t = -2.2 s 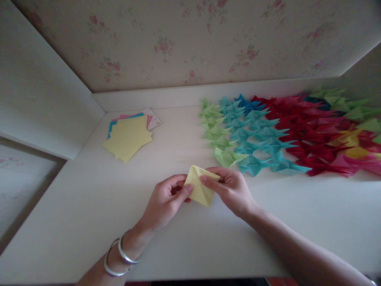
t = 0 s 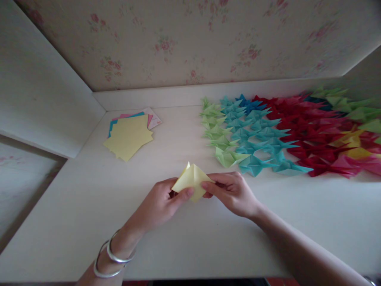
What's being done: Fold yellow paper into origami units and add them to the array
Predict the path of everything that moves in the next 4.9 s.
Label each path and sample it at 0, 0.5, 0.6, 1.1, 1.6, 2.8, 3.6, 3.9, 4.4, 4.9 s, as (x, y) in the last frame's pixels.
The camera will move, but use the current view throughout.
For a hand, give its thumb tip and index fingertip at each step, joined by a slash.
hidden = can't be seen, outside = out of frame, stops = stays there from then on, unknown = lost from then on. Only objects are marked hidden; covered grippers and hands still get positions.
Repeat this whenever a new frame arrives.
folded yellow origami paper: (192, 181) (191, 195) (193, 197) (195, 204) (194, 192) (201, 192) (203, 196) (199, 195) (197, 193) (196, 183)
left hand: (194, 192)/(192, 196) (194, 195)/(197, 200) (194, 194)/(200, 198) (189, 202)/(197, 196) (193, 189)/(197, 176) (196, 190)/(198, 182) (194, 187)/(195, 201) (200, 196)/(199, 198) (196, 191)/(193, 196) (200, 192)/(197, 185)
right hand: (202, 183)/(202, 194) (202, 192)/(192, 195) (203, 190)/(195, 192) (211, 192)/(206, 193) (202, 183)/(197, 180) (197, 191)/(196, 187) (199, 190)/(199, 192) (196, 190)/(196, 193) (200, 184)/(197, 190) (203, 176)/(199, 181)

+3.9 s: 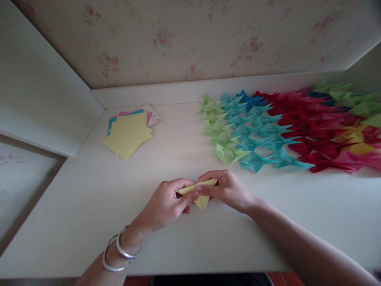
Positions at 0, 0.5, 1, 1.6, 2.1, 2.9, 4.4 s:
folded yellow origami paper: (199, 192) (197, 190) (196, 181) (195, 182) (197, 190) (204, 196) (193, 183)
left hand: (200, 194)/(199, 195) (196, 189)/(193, 193) (200, 189)/(197, 182) (196, 189)/(192, 197) (198, 194)/(193, 207) (196, 192)/(190, 208) (193, 181)/(192, 178)
right hand: (196, 187)/(196, 190) (200, 181)/(197, 188) (203, 174)/(199, 178) (199, 180)/(196, 180) (199, 186)/(196, 189) (201, 178)/(203, 190) (198, 187)/(188, 177)

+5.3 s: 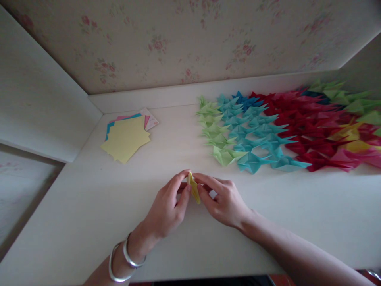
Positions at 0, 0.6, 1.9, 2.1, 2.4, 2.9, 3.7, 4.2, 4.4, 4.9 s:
folded yellow origami paper: (194, 188) (197, 187) (192, 196) (188, 194) (188, 182) (188, 183) (195, 183) (193, 184) stops
left hand: (190, 188)/(192, 173) (194, 193)/(201, 178) (189, 187)/(187, 180) (188, 184)/(184, 176) (188, 181)/(188, 170) (190, 184)/(181, 171) (187, 197)/(194, 183) (187, 191)/(195, 183) (187, 189)/(194, 178) (187, 185)/(187, 175)
right hand: (200, 189)/(190, 177) (202, 184)/(196, 185) (205, 188)/(193, 189) (202, 190)/(190, 188) (201, 185)/(193, 183) (200, 187)/(191, 184) (208, 186)/(202, 185) (200, 187)/(199, 188) (200, 183)/(201, 185) (201, 182)/(200, 182)

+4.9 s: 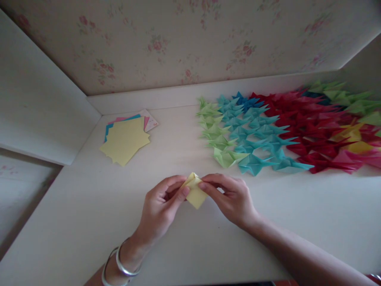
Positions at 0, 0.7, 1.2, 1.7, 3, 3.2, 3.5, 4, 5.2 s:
folded yellow origami paper: (195, 191) (193, 189) (195, 189) (191, 194) (184, 189) (189, 189) (191, 196) (192, 205) (191, 198)
left hand: (188, 189)/(188, 178) (183, 188)/(183, 190) (188, 188)/(192, 176) (189, 186)/(192, 178) (177, 177)/(175, 169) (187, 186)/(187, 175) (192, 191)/(194, 186) (195, 194)/(196, 197) (187, 186)/(190, 183)
right hand: (202, 185)/(201, 185) (201, 185)/(204, 186) (199, 183)/(201, 183) (194, 188)/(192, 189) (194, 186)/(193, 191) (198, 181)/(195, 190) (198, 187)/(193, 190) (199, 192)/(195, 200) (203, 185)/(196, 184)

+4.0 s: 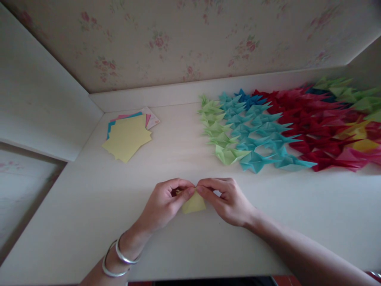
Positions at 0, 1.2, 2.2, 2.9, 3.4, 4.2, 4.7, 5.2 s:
folded yellow origami paper: (193, 201) (193, 194) (195, 185) (198, 196) (198, 198) (196, 185) stops
left hand: (196, 190)/(197, 193) (188, 182)/(191, 180) (188, 187)/(189, 197) (189, 195)/(194, 187) (187, 204)/(187, 194) (194, 190)/(192, 204) (193, 187)/(189, 204) (194, 188)/(194, 201)
right hand: (200, 188)/(196, 196) (204, 182)/(197, 180) (201, 183)/(195, 187) (208, 186)/(202, 183) (213, 206)/(210, 190) (199, 184)/(198, 191) (201, 185)/(198, 190) (195, 192)/(193, 190)

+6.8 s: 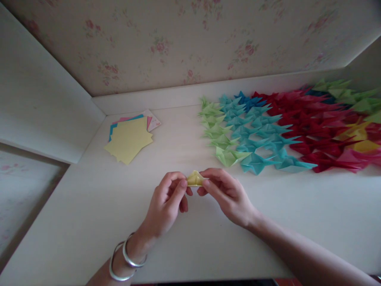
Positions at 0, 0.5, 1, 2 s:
folded yellow origami paper: (195, 180) (196, 183) (188, 178) (191, 172)
left hand: (186, 182)/(187, 184) (190, 188)/(193, 185) (176, 175)/(182, 176) (183, 175)/(185, 176)
right hand: (204, 184)/(200, 179) (201, 185)/(195, 187) (201, 179)/(197, 180) (216, 166)/(211, 169)

